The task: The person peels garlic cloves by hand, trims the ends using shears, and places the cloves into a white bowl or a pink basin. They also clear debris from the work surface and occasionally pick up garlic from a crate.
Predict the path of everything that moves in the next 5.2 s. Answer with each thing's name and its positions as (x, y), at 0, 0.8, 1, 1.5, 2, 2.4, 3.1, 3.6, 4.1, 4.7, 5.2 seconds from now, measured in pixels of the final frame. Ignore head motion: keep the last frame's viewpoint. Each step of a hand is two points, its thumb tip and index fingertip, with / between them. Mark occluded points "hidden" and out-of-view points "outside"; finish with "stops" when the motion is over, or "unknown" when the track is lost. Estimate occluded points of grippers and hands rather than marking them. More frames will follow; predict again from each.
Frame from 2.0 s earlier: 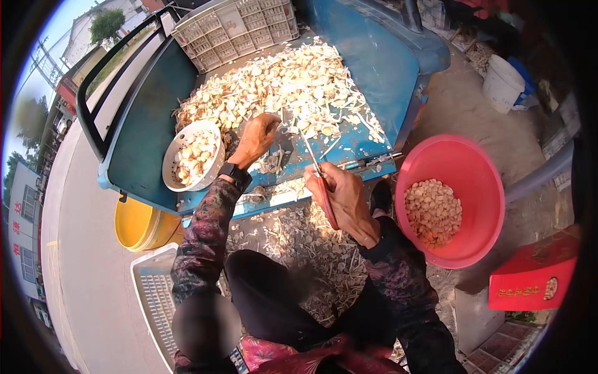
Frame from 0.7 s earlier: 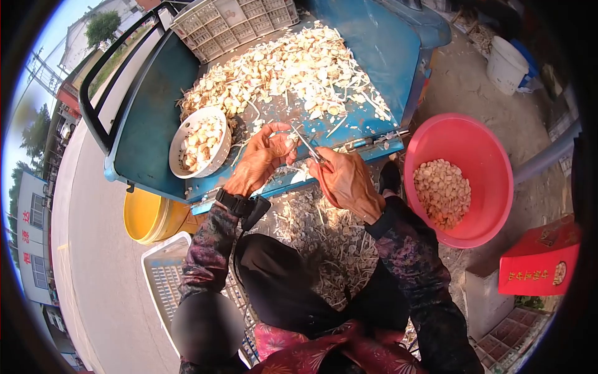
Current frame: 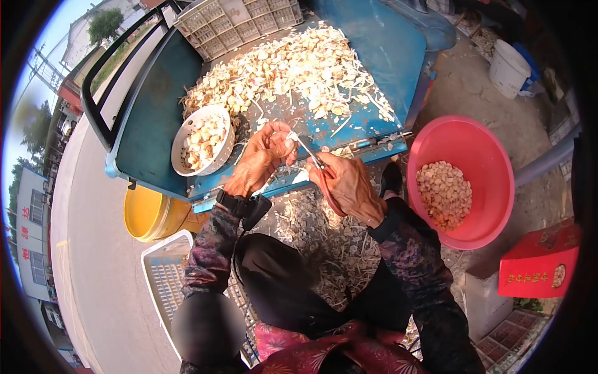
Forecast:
red-handled shears: (319, 165) (372, 132) (361, 134) (353, 139) (331, 152) (339, 146) (333, 152) (344, 143) (335, 144) (352, 134) (353, 131)
garlic clove: (292, 137) (313, 153) hidden hidden hidden hidden hidden hidden hidden hidden hidden
garlic clove: hidden hidden hidden (312, 113) (306, 137) (302, 126) hidden hidden hidden hidden hidden
garlic clove: hidden hidden hidden hidden hidden hidden hidden (297, 111) (311, 133) (331, 134) (338, 134)
left hand: (292, 143)/(289, 131) (312, 149)/(316, 151) (321, 124)/(319, 132) (307, 108)/(313, 117) (305, 129)/(305, 137) (298, 119)/(301, 126) (308, 114)/(297, 116) (297, 114)/(297, 124) (306, 136)/(313, 142) (339, 136)/(339, 126) (332, 127)/(336, 148)
right hand: (310, 170)/(320, 169) (370, 114)/(350, 122) (349, 133)/(352, 132) (342, 142)/(349, 134) (330, 158)/(334, 135) (330, 153)/(337, 137) (329, 156)/(334, 145) (336, 151)/(342, 139) (323, 149)/(327, 142) (340, 139)/(348, 124) (342, 139)/(350, 126)

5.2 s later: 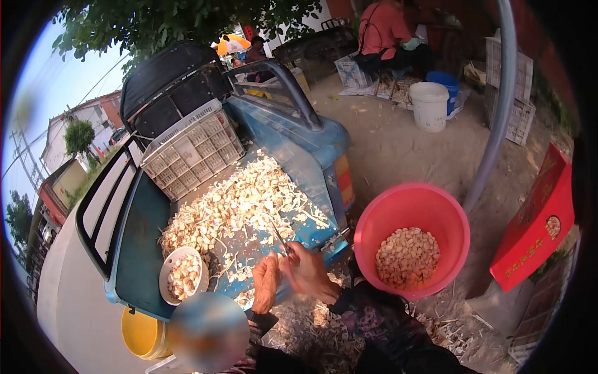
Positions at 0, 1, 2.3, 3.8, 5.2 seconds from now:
red-handled shears: (287, 252) (279, 274) (290, 253) (280, 266) (282, 263)
garlic clove: (278, 257) (255, 256) hidden hidden hidden
left hand: (272, 253)/(281, 266) (246, 254)/(256, 258) (267, 239)/(262, 238) (251, 251)/(256, 248) (242, 251)/(241, 259)
right hand: (280, 261)/(285, 248) (273, 280)/(277, 265) (279, 256)/(280, 256) (277, 272)/(280, 256) (278, 269)/(283, 257)

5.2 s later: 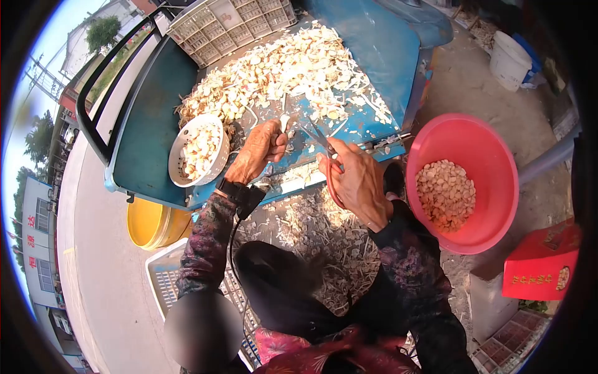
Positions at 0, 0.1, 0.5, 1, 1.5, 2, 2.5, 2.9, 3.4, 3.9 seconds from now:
red-handled shears: (330, 151) (320, 160) (316, 160) (346, 141) (345, 143) (344, 143) (335, 147) (337, 147) (331, 152) (336, 154)
garlic clove: (284, 122) (281, 133) (289, 143) hidden hidden hidden hidden hidden hidden hidden
left hand: (279, 124)/(276, 135) (276, 133)/(275, 144) (289, 143)/(288, 159) (304, 105)/(308, 114) (296, 118)/(298, 126) (322, 100)/(316, 100) (272, 111)/(276, 112) (300, 108)/(296, 109) (302, 124)/(296, 122) (299, 118)/(298, 129)
right hand: (324, 159)/(333, 144) (315, 167)/(324, 148) (309, 170)/(315, 152) (334, 143)/(343, 138) (333, 145)/(342, 139) (333, 146)/(342, 142) (325, 155)/(336, 147) (327, 154)/(336, 148) (322, 160)/(332, 149) (329, 159)/(338, 144)

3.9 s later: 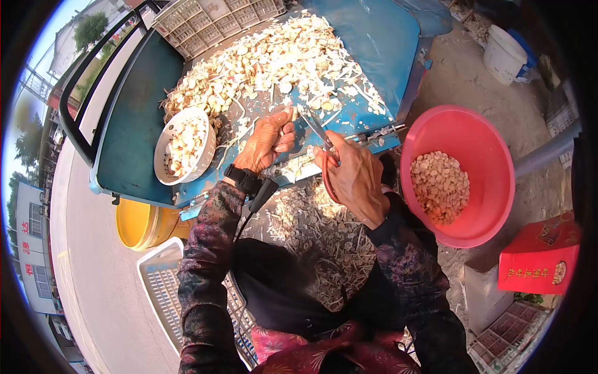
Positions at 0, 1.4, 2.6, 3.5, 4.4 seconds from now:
red-handled shears: (328, 147) (321, 160) (315, 153) (315, 160) (316, 164)
papery garlic piece: (292, 112) (292, 128) (283, 132) (282, 139) (284, 141)
left hand: (289, 110)/(288, 121) (285, 122)/(296, 137) (283, 129)/(291, 144) (286, 135)/(293, 149) (286, 136)/(297, 147)
right hand: (321, 153)/(331, 136) (313, 161)/(322, 154) (314, 164)/(316, 138) (312, 171)/(316, 150) (313, 170)/(320, 157)

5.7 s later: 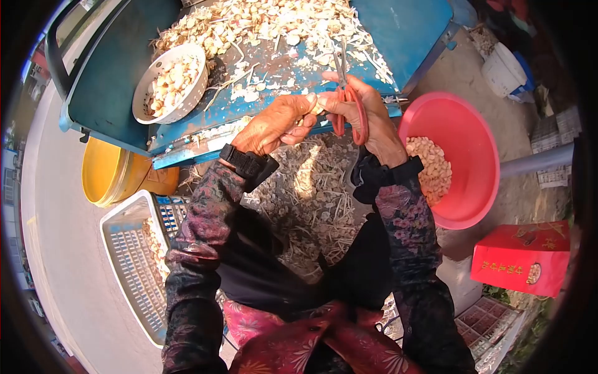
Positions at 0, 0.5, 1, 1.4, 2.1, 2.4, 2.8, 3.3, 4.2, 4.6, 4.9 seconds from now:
red-handled shears: (344, 89) (344, 88) (357, 88) (339, 93) (328, 101) (324, 103) (323, 106) (320, 95) (328, 91) (332, 89) (329, 94)
papery garlic piece: (316, 105) (319, 100) (330, 91) (311, 96) (300, 80) (298, 79) (298, 81) (310, 102) (314, 91) (314, 98) (318, 99)
left hand: (315, 96)/(317, 117) (316, 96)/(319, 112) (324, 89)/(323, 102) (301, 86)/(314, 95) (296, 74)/(302, 88) (294, 74)/(303, 83) (292, 74)/(298, 89) (306, 89)/(322, 91) stops
right hand: (322, 102)/(323, 80) (324, 101)/(325, 80) (339, 87)/(341, 76) (318, 101)/(322, 82) (313, 109)/(326, 93) (312, 112)/(322, 92) (313, 111)/(323, 104) (314, 105)/(323, 80) (316, 103)/(326, 83) (320, 101)/(330, 81) (315, 106)/(325, 86)

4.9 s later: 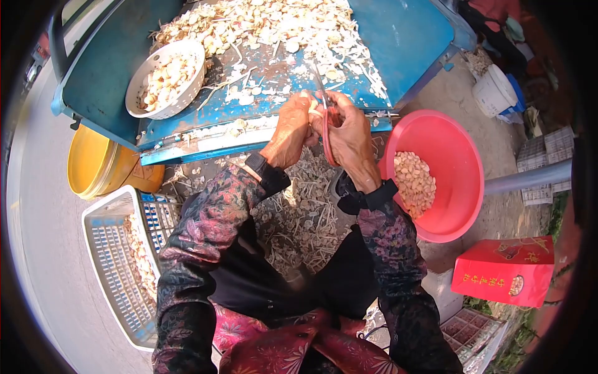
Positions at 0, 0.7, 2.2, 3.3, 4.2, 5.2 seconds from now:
red-handled shears: (326, 105) (333, 99) (322, 117) (353, 95) (333, 106) (354, 98)
papery garlic piece: (314, 108) (319, 110) (297, 85) hidden hidden hidden
garlic clove: hidden hidden hidden hidden (301, 63) (294, 82)
left hand: (305, 93)/(317, 103) (317, 97)/(325, 111) (296, 79)/(301, 87) (227, 37)/(229, 39) (305, 64)/(303, 62) (290, 77)/(294, 78)
right hand: (311, 115)/(322, 97) (329, 112)/(339, 84) (312, 123)/(321, 109) (342, 96)/(348, 100) (329, 112)/(341, 97) (346, 93)/(337, 108)

